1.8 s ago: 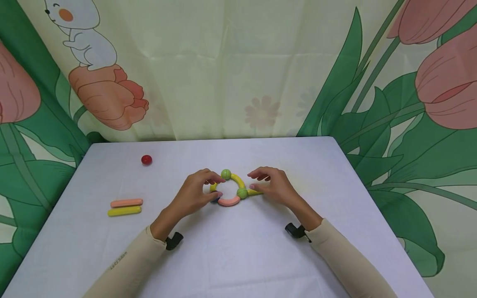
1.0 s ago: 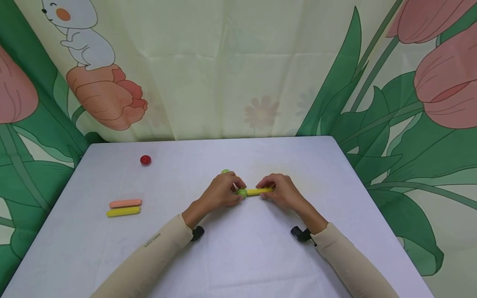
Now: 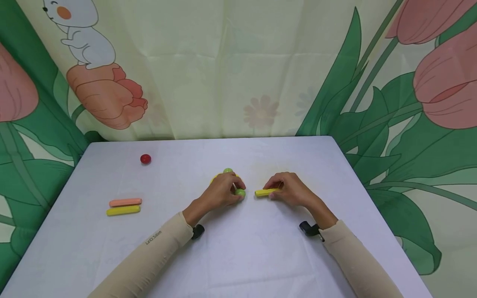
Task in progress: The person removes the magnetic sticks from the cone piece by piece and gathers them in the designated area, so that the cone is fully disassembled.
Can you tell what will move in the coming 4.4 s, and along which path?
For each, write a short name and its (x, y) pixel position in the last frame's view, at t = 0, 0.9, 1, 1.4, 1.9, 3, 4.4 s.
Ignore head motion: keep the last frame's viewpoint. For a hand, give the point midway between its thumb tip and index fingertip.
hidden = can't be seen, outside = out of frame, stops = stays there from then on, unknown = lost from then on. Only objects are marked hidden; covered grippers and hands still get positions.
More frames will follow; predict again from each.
straight yellow magnetic stick: (268, 192) (304, 193) stops
green magnetic ball: (241, 193) (241, 193) (241, 193) (241, 194) (244, 191) (248, 186) hidden
curved yellow magnetic stick: (215, 177) (215, 177) (215, 177) (215, 177) hidden (222, 180) (223, 190)
left hand: (245, 195) (246, 195) (246, 195) (246, 195) (247, 192) (231, 201) (233, 200)
right hand: (270, 194) (307, 195) (308, 195) (309, 194) (306, 190) (260, 196) (236, 202)

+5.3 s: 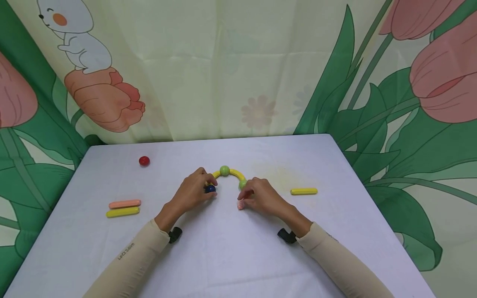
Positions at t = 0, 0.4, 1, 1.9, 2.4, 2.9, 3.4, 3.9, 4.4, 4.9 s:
curved yellow magnetic stick: (216, 175) (216, 174) (214, 172) (217, 164) (220, 161) stops
dark blue magnetic ball: (210, 189) (209, 188) (203, 183) (205, 165) (208, 159) stops
left hand: (218, 192) (216, 191) (210, 186) (209, 166) (212, 160) (213, 158) (214, 159) (213, 160) (217, 161) (226, 177)
right hand: (241, 203) (247, 190) (246, 188) (243, 196) (240, 198) (239, 198) (240, 196) stops

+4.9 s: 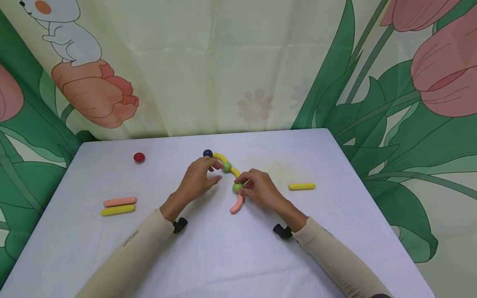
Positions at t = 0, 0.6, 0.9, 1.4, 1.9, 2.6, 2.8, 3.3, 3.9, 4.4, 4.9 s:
curved pink magnetic stick: (238, 204) (238, 205) (238, 204) (243, 202) (246, 203) (275, 197) (278, 195) (281, 195) (281, 195) (281, 193) (281, 190)
curved yellow magnetic stick: (236, 173) (236, 173) (236, 172) (235, 169) (235, 168) (235, 167) (235, 167) (235, 168) (235, 172) (237, 179) (235, 183)
left hand: (224, 174) (232, 186) (239, 187) (243, 186) (243, 185) (242, 185) (243, 185) (243, 186) (241, 190) (236, 194) (234, 196)
right hand: (239, 189) (240, 190) (243, 193) (246, 194) (247, 194) (272, 189) (277, 187) (281, 187) (274, 182) (252, 181) (236, 184)

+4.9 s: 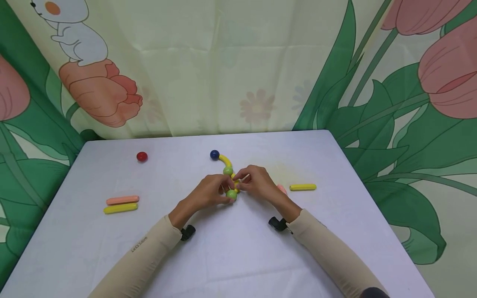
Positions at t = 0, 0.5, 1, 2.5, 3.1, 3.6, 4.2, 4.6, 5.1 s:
green magnetic ball: (232, 195) (231, 195) (231, 197) (146, 167) (129, 167) stops
left hand: (235, 196) (234, 197) (233, 199) (148, 168) (129, 166) stops

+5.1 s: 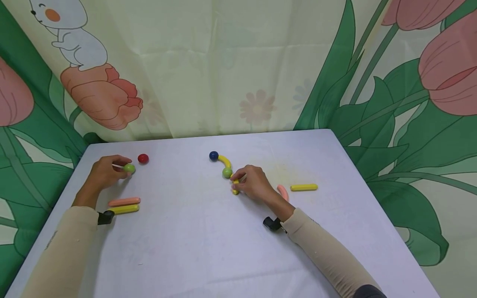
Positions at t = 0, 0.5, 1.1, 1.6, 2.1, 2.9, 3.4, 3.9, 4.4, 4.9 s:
curved yellow magnetic stick: (236, 184) (235, 183) (235, 184) (235, 184) (234, 182) (235, 185) (240, 191) (260, 190) (271, 192) (274, 195)
left hand: (130, 169) (130, 170) (126, 165) (161, 153) (220, 172) (230, 174) stops
right hand: (233, 185) (233, 185) (233, 185) (234, 185) (235, 182) (235, 179) (240, 184) (260, 183) (273, 185) (274, 188)

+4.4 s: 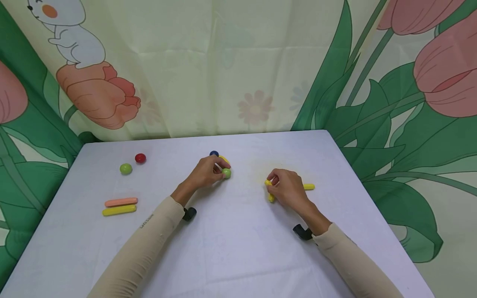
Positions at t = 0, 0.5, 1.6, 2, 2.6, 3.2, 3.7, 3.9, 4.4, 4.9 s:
green magnetic ball: (227, 173) (226, 173) (223, 181) (223, 181) (222, 181) (208, 179) (178, 172) (163, 171) (133, 180) (129, 182)
curved yellow magnetic stick: (224, 160) (226, 159) (228, 170) (227, 171) stops
dark blue magnetic ball: (214, 154) (215, 154) (220, 160) stops
left hand: (229, 174) (229, 174) (227, 182) (227, 183) (226, 183) (212, 179) (180, 173) (165, 172) (135, 179) (131, 181)
right hand: (271, 185) (273, 188) (245, 176) (230, 171) (225, 171) stops

